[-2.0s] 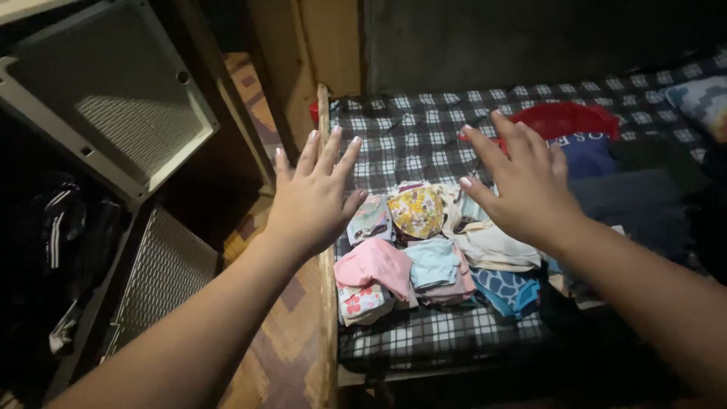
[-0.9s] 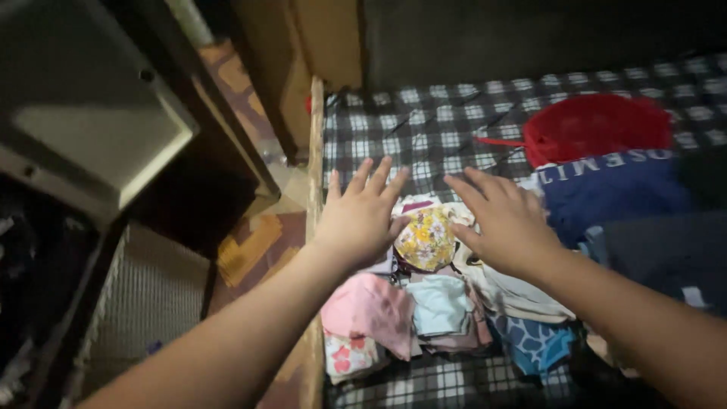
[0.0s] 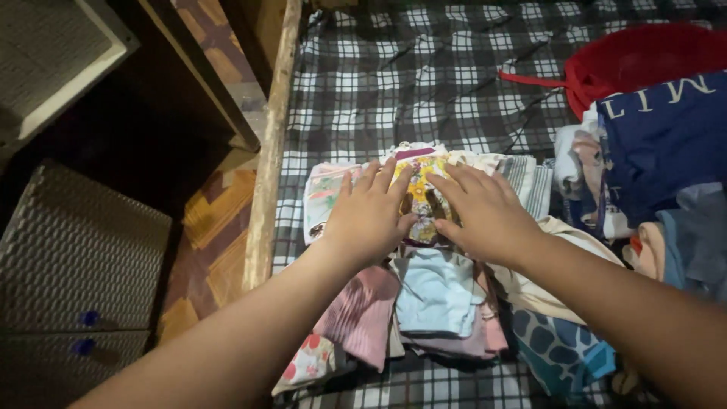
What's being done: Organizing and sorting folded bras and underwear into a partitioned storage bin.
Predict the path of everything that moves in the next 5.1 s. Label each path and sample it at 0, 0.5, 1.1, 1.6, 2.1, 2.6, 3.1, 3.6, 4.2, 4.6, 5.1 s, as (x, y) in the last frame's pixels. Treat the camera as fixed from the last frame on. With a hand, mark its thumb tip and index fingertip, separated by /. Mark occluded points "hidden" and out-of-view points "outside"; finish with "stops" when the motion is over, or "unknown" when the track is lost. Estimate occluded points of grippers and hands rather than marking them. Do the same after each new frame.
yellow floral bra: (424, 195) (420, 189) (421, 193) (432, 155) hidden hidden hidden hidden hidden hidden hidden
left hand: (412, 218)/(408, 165) (421, 219)/(409, 169) (428, 212)/(373, 147) (427, 149)/(408, 115) unknown
right hand: (439, 226)/(432, 174) (428, 203)/(427, 148) (437, 224)/(435, 166) (457, 184)/(449, 122) unknown

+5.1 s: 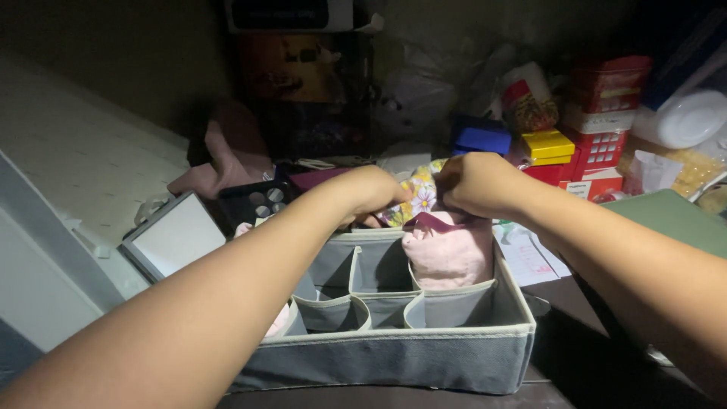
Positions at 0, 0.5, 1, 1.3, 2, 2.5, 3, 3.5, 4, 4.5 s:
yellow floral bra: (416, 195) (427, 189) (344, 236) stops
left hand: (413, 194)/(410, 204) (414, 195)/(433, 179) (431, 199)/(435, 173) (504, 229)/(496, 167) unknown
right hand: (450, 198)/(440, 175) (444, 205)/(435, 185) (476, 203)/(469, 181) (557, 236)/(545, 183) unknown

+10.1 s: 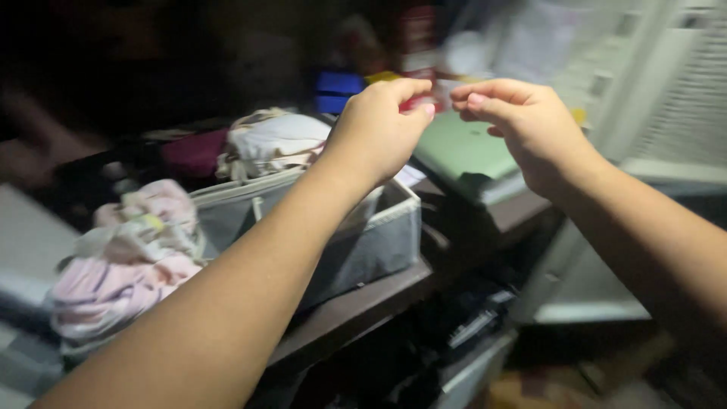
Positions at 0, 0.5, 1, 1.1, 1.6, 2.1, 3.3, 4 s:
left hand: (431, 108)/(426, 82) outside unknown
right hand: (472, 102)/(458, 97) outside unknown

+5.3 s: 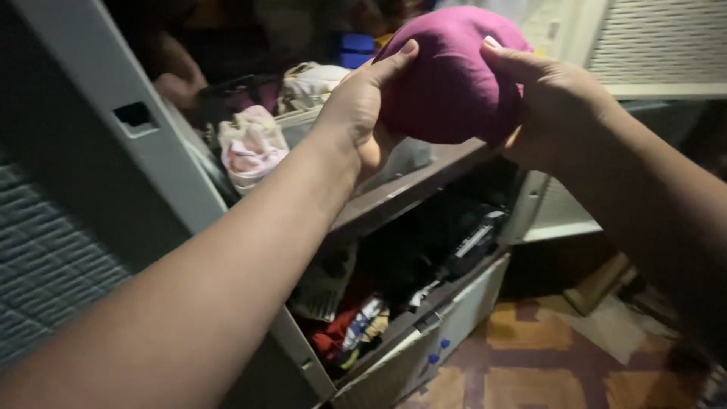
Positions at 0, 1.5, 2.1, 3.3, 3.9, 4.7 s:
magenta bra: (454, 77) (367, 90) (372, 88) hidden hidden hidden
left hand: (412, 41)/(421, 41) (357, 82)/(356, 73) (359, 86)/(356, 72) outside unknown
right hand: (492, 43)/(461, 57) (373, 78)/(372, 73) (397, 87)/(386, 71) outside unknown

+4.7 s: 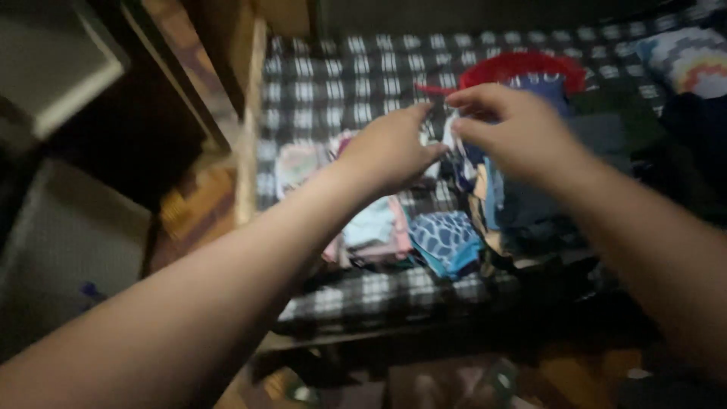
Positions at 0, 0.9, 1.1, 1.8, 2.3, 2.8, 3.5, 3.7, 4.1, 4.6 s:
blue giraffe-print bra: (445, 241) (445, 231) (445, 231) (452, 161) outside hidden hidden hidden hidden hidden
left hand: (445, 150)/(428, 102) (446, 246)/(426, 208) (449, 256)/(426, 208) (462, 187)/(401, 124) outside/(339, 28) unknown
right hand: (455, 130)/(453, 103) (444, 242)/(442, 194) (443, 247)/(441, 199) (444, 178)/(451, 124) outside unknown

